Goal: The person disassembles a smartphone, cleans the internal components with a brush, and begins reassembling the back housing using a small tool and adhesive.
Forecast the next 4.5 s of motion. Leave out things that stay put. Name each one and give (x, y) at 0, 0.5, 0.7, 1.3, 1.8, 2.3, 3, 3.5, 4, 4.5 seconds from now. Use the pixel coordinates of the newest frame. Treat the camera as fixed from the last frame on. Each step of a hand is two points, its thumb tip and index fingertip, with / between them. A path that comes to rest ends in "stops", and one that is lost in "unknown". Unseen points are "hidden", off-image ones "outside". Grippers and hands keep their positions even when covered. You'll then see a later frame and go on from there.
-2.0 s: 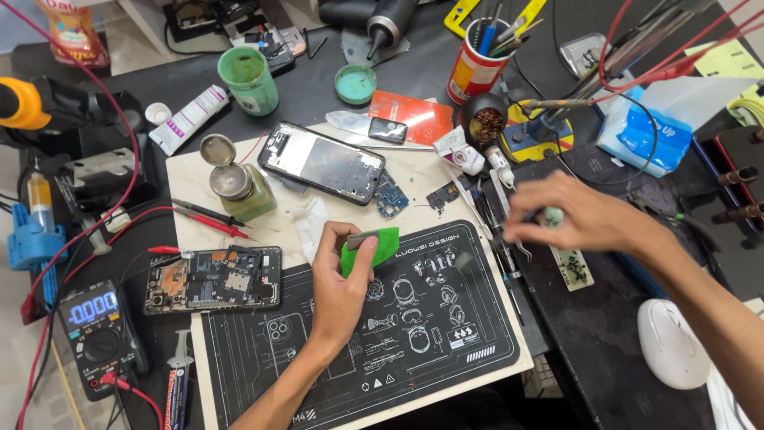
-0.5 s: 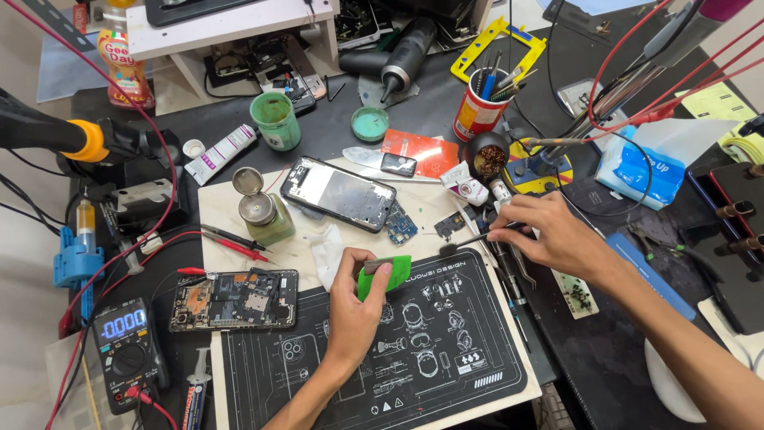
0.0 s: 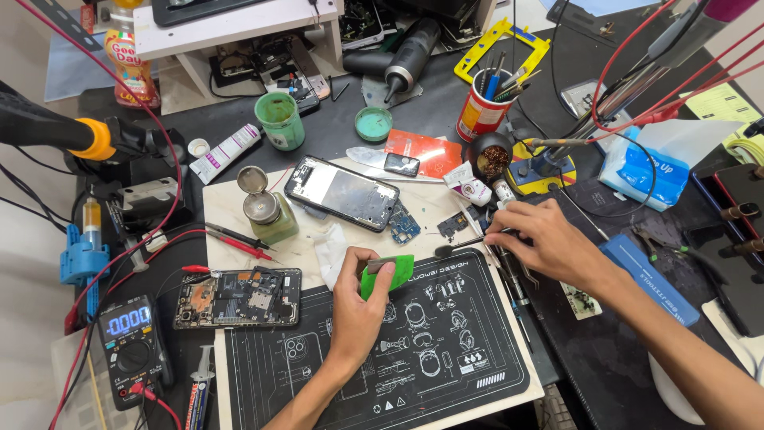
green plastic pry card with razor blade: (390, 272) (390, 270) (388, 268) (367, 259) (367, 258) (355, 254) (361, 256) (357, 256) (356, 248) (441, 247)
black long-handled brush: (492, 236) (482, 261) (482, 266) (482, 281) (483, 294) (465, 313) (460, 302) (511, 239) (470, 274) (495, 296)
left hand: (391, 265)/(382, 265) (391, 264)/(381, 265) (389, 261)/(379, 263) (358, 252)/(352, 255) (357, 252)/(351, 255) (331, 244)/(341, 243) (334, 247)/(338, 247) (327, 247)/(332, 247) (325, 243)/(331, 242) (424, 236)/(425, 230)
right hand: (487, 249)/(493, 243) (487, 263)/(489, 256) (478, 299)/(481, 292) (478, 316)/(482, 304) (491, 299)/(489, 291) (462, 310)/(462, 302) (453, 293)/(451, 306) (448, 245)/(484, 244) (433, 268)/(426, 271) (500, 252)/(466, 243)

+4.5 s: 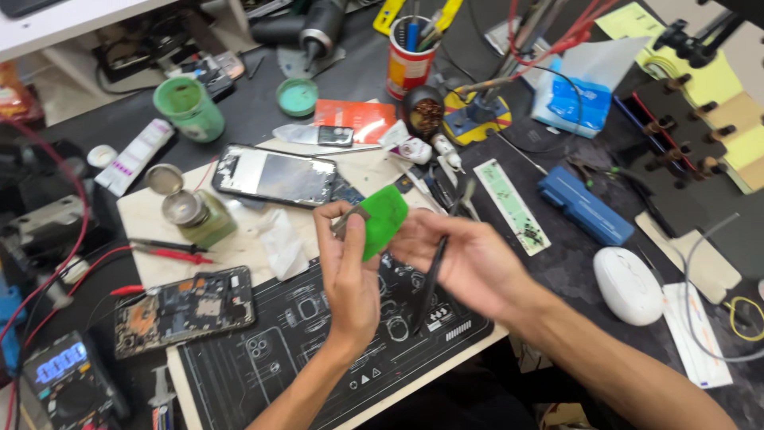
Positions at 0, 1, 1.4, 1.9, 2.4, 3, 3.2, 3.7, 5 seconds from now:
green plastic pry card with razor blade: (380, 221) (485, 200) (494, 195) (475, 188) stops
black long-handled brush: (438, 259) (563, 251) stops
black Oppo smartphone: hidden hidden (677, 189) (675, 184) (729, 146) (403, 246) (367, 257) (338, 284) (346, 296)
left hand: (350, 214)/(353, 208) (513, 193)/(515, 172) (536, 190)/(539, 167) (599, 221)/(601, 204) (595, 205)/(584, 197) (405, 248)/(390, 229) (379, 270)/(357, 241) (324, 285)/(332, 234) (322, 262)/(371, 250)
right hand: (432, 215)/(399, 213) (643, 207)/(646, 195) (669, 230)/(716, 203) (682, 217)/(716, 181) (745, 170)/outside (458, 272)/(446, 241) (427, 278)/(413, 251) (398, 201)/(411, 208) (493, 184)/(489, 169)

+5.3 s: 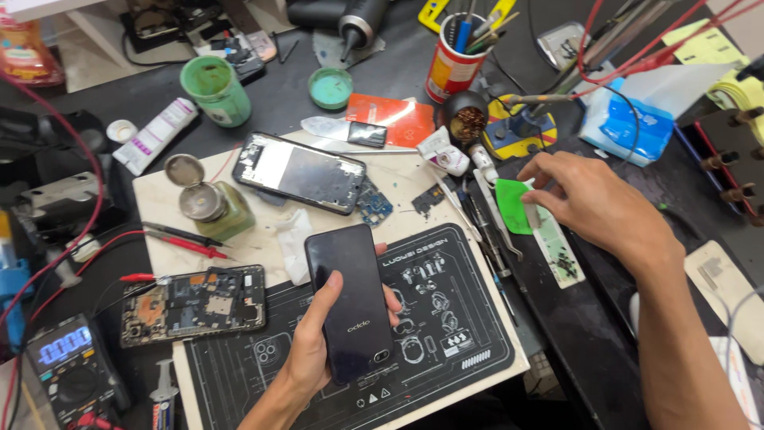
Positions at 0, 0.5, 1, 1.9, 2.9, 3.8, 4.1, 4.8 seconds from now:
black Oppo smartphone: (349, 302) (314, 299) (310, 310) (283, 338) (325, 305) (345, 342) (347, 346) (348, 349)
flat metal pry blade with black handle: (346, 130) (346, 130) (346, 130) (339, 137) (400, 124) (476, 377) (472, 397) (468, 383)
left hand: (334, 270)/(382, 250) (313, 291)/(343, 236) (306, 311)/(351, 251) (270, 322)/(322, 287) (321, 318)/(327, 267) (342, 368)/(342, 370) (338, 373)/(336, 380) (333, 373)/(335, 381)
right hand: (526, 197)/(529, 179) (411, 302)/(404, 291) (371, 339)/(366, 336) (366, 150)/(373, 122) (401, 133)/(422, 114) (411, 335)/(408, 322) (418, 343)/(415, 340) (398, 365)/(427, 331)

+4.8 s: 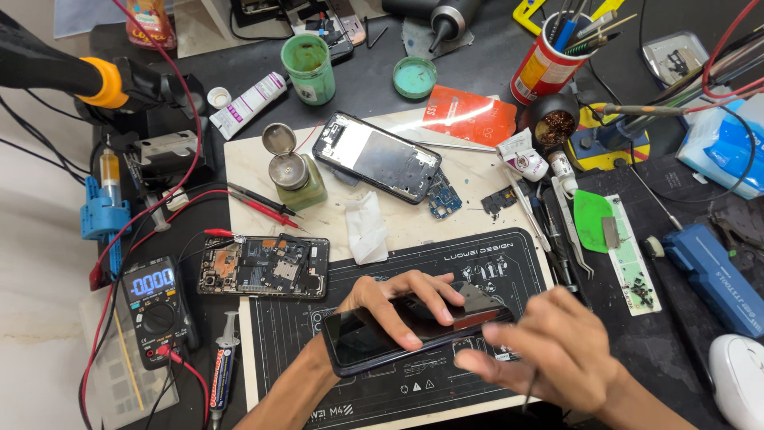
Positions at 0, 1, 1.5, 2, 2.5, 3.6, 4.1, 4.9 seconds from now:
black Oppo smartphone: (415, 326) (378, 306) (381, 302) (392, 300) (383, 302) (388, 306) stops
flat metal pry blade with black handle: (530, 385) (481, 251) (466, 207) (259, 135) (250, 137) (515, 258) (492, 288) (490, 289)
left hand: (398, 346)/(399, 353) (388, 282)/(423, 246) (392, 279)/(423, 252) (405, 277)/(430, 257) (388, 261)/(417, 248) (400, 278)/(405, 268) (393, 280)/(400, 270) (393, 282)/(401, 270)
right hand: (458, 352)/(496, 324) (483, 265)/(480, 236) (462, 227)/(457, 206) (270, 161)/(263, 138) (267, 158)/(261, 141) (476, 261)/(477, 250) (447, 286)/(459, 280) (447, 282)/(458, 281)

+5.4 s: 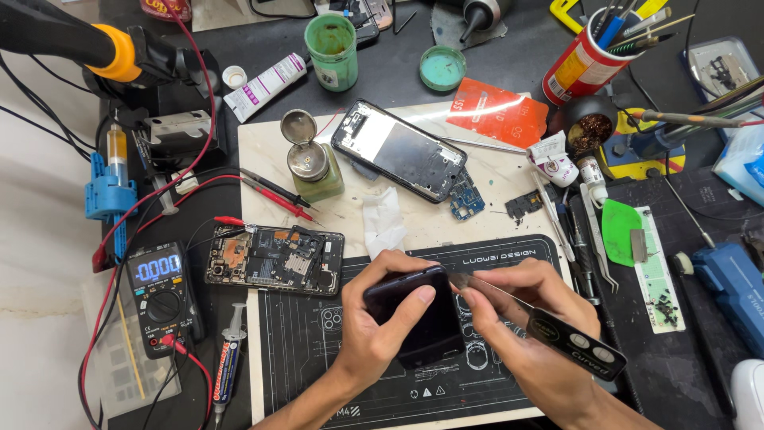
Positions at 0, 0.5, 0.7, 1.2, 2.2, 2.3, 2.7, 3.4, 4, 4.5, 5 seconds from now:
black Oppo smartphone: (418, 317) (416, 314) (419, 317) (419, 321) (419, 321) (420, 321) (418, 318) (419, 318) (419, 318) (419, 333) (423, 326)
flat metal pry blade with black handle: (531, 319) (522, 324) (513, 315) (532, 331) (528, 333) (528, 334) (518, 336) (511, 329) (563, 292) (540, 327) (537, 343)
left hand: (428, 292)/(430, 275) (423, 281)/(427, 274) (425, 283)/(431, 277) (421, 281)/(429, 278) (417, 278)/(426, 277) (419, 277)/(427, 277) (416, 275)/(422, 274) (419, 271)/(425, 273) (408, 268)/(416, 274) (393, 254)/(410, 270) (407, 265)/(422, 270)
right hand: (473, 300)/(483, 280) (466, 297)/(468, 278) (459, 299)/(456, 281) (475, 302)/(477, 289) (470, 305)/(474, 297) (468, 304)/(474, 297) (461, 305)/(467, 292) (459, 295)/(464, 287) (504, 267)/(509, 257) (471, 315)/(472, 302) (469, 320)/(471, 307)

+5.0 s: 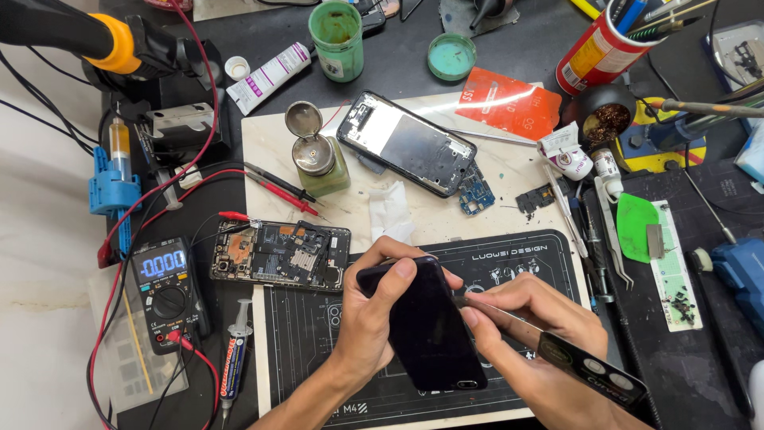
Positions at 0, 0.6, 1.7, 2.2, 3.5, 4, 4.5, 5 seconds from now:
black Oppo smartphone: (425, 324) (421, 317) (426, 329) (436, 314) (420, 308) (418, 307) (424, 300) (428, 298)
flat metal pry blade with black handle: (543, 342) (536, 311) (529, 295) (539, 291) (308, 132) (302, 125) (530, 294) (512, 302)
left hand: (408, 261)/(424, 266) (408, 266)/(420, 262) (423, 277)/(440, 263) (440, 286)/(424, 251) (398, 250)/(396, 246) (391, 248)/(394, 241) (392, 252)/(397, 253) (390, 255)/(396, 254)
right hand: (472, 317)/(475, 304) (466, 305)/(462, 292) (465, 303)/(461, 292) (479, 305)/(473, 286) (298, 158)/(306, 139) (299, 150)/(299, 127) (468, 290)/(470, 266) (465, 294)/(467, 272)

